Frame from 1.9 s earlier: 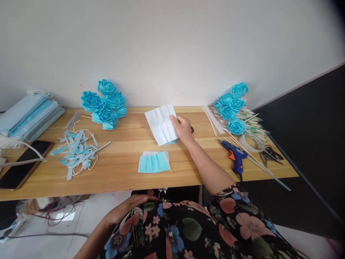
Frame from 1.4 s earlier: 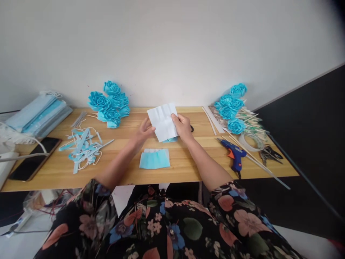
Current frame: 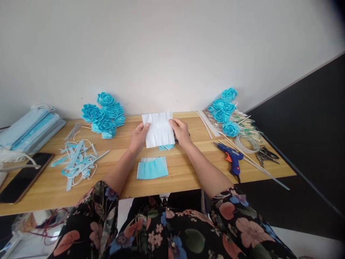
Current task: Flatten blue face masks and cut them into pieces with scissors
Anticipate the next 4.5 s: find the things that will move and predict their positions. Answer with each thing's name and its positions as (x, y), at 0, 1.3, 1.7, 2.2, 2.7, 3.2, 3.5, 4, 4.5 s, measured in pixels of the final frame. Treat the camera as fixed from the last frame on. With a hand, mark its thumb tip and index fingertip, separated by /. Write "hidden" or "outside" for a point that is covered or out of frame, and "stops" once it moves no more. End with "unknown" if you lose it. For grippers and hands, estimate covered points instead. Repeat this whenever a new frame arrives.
blue and white face mask piece: (158, 129) (160, 131) (158, 130) (158, 129) (158, 137) (158, 129) (154, 127) (161, 136) (165, 130)
left hand: (150, 124)/(152, 123) (145, 125)/(150, 127) (151, 126)/(148, 119) (152, 126)/(146, 116) (157, 133)/(155, 121) (153, 127)/(157, 126) (154, 127)/(154, 128) (161, 135)/(158, 139) (159, 131)/(157, 135)
right hand: (170, 121)/(173, 127) (172, 123)/(169, 124) (168, 123)/(167, 118) (168, 123)/(168, 115) (162, 130)/(159, 121) (163, 125)/(165, 130) (159, 129)/(160, 126) (161, 127)/(162, 128) (174, 118)/(173, 120)

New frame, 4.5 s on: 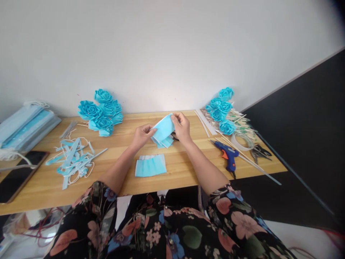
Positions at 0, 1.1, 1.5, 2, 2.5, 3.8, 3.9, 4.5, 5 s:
blue and white face mask piece: (163, 128) (159, 134) (155, 126) (146, 124) (146, 128) (162, 129) (164, 127) (164, 126) (167, 128)
left hand: (157, 129)/(155, 132) (158, 128)/(158, 125) (151, 123)/(150, 126) (140, 118)/(139, 123) (139, 119)/(140, 121) (157, 128)/(155, 133) (156, 128)/(154, 132) (157, 127)/(154, 130) (161, 131)/(159, 131)
right hand: (172, 115)/(172, 118) (162, 123)/(162, 125) (155, 131)/(156, 123) (153, 137)/(154, 135) (153, 133)/(148, 130) (171, 116)/(170, 121) (174, 114)/(173, 119) stops

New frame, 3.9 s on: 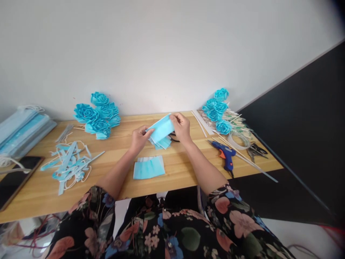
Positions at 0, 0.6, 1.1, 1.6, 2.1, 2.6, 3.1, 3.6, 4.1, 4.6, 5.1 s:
blue and white face mask piece: (161, 129) (162, 127) (164, 129) (157, 137) (151, 126) (140, 127) (154, 137) (159, 134) (161, 130) (163, 129) (165, 129)
left hand: (154, 129)/(151, 134) (154, 129)/(151, 132) (158, 132)/(156, 133) (156, 130)/(155, 130) (145, 122)/(143, 127) (133, 118)/(132, 128) (152, 127)/(151, 131) (154, 129)/(154, 132) stops
right hand: (171, 116)/(170, 120) (172, 115)/(171, 119) (173, 115)/(172, 119) (157, 127)/(157, 130) (151, 134)/(152, 132) (146, 143)/(147, 144) (158, 124)/(155, 120) (163, 120)/(163, 122) (170, 116)/(172, 123) (173, 115)/(174, 122) (174, 114)/(174, 121)

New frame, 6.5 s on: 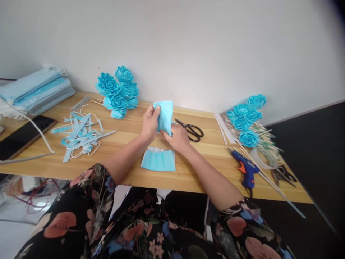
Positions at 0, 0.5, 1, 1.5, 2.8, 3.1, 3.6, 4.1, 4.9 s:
blue and white face mask piece: (164, 117) (172, 127) (177, 130) (183, 122) (185, 120) (184, 120) (185, 120) (187, 125) (174, 134)
left hand: (160, 104)/(161, 109) (174, 115)/(172, 119) (180, 124)/(175, 127) (178, 123)/(172, 125) (177, 120)/(171, 124) (176, 120)/(171, 123) (177, 118)/(171, 124) (178, 123)/(173, 130) (183, 124)/(178, 127)
right hand: (161, 131)/(166, 135) (185, 113)/(178, 116) (186, 113)/(187, 122) (199, 109)/(197, 117) (202, 109)/(199, 115) (202, 109)/(199, 117) (202, 108)/(200, 117) (202, 107)/(200, 116) (178, 119)/(177, 111)

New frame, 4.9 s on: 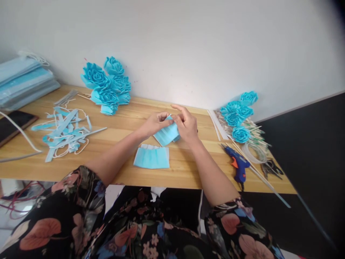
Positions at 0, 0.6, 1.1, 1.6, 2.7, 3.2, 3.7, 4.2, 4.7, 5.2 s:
blue and white face mask piece: (168, 130) (164, 114) (157, 114) (164, 124) (175, 117) (177, 115) (177, 115) (176, 115) (178, 115) (175, 118)
left hand: (177, 120)/(172, 122) (163, 102)/(161, 105) (155, 99)/(154, 105) (170, 113)/(166, 117) (167, 117)/(165, 119) (169, 115)/(169, 114) (170, 112)/(168, 115) (167, 110)/(164, 115) (165, 108)/(163, 117) (167, 112)/(164, 115)
right hand: (172, 114)/(171, 106) (162, 122)/(165, 123) (153, 131)/(162, 135) (175, 111)/(175, 121) (190, 104)/(188, 114) (196, 103)/(193, 114) (198, 102)/(196, 116) (194, 105)/(191, 115) (195, 103)/(193, 114) (191, 104)/(190, 115)

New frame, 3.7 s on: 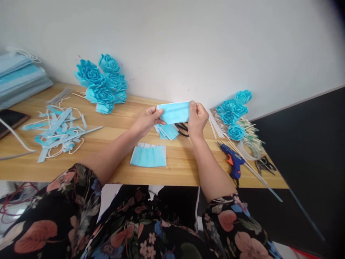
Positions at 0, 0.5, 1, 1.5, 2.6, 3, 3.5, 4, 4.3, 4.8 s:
blue and white face mask piece: (174, 113) (172, 113) (175, 113) (172, 116) (174, 116) (174, 119) (164, 131) (165, 117) (158, 110) (157, 114)
left hand: (166, 110)/(165, 113) (164, 108)/(161, 113) (161, 106)/(159, 115) (164, 110)/(161, 114) (170, 115)/(165, 118) (171, 117)/(163, 122) (172, 120)/(168, 124) (164, 107)/(162, 113) (156, 98)/(157, 104) (157, 102)/(154, 110)
right hand: (194, 100)/(192, 114) (190, 103)/(188, 113) (191, 101)/(189, 113) (187, 102)/(186, 113) (188, 104)/(187, 112) (186, 104)/(185, 111) (167, 114)/(166, 114) (164, 115)/(163, 116) (157, 123)/(163, 127) (169, 109)/(163, 119)

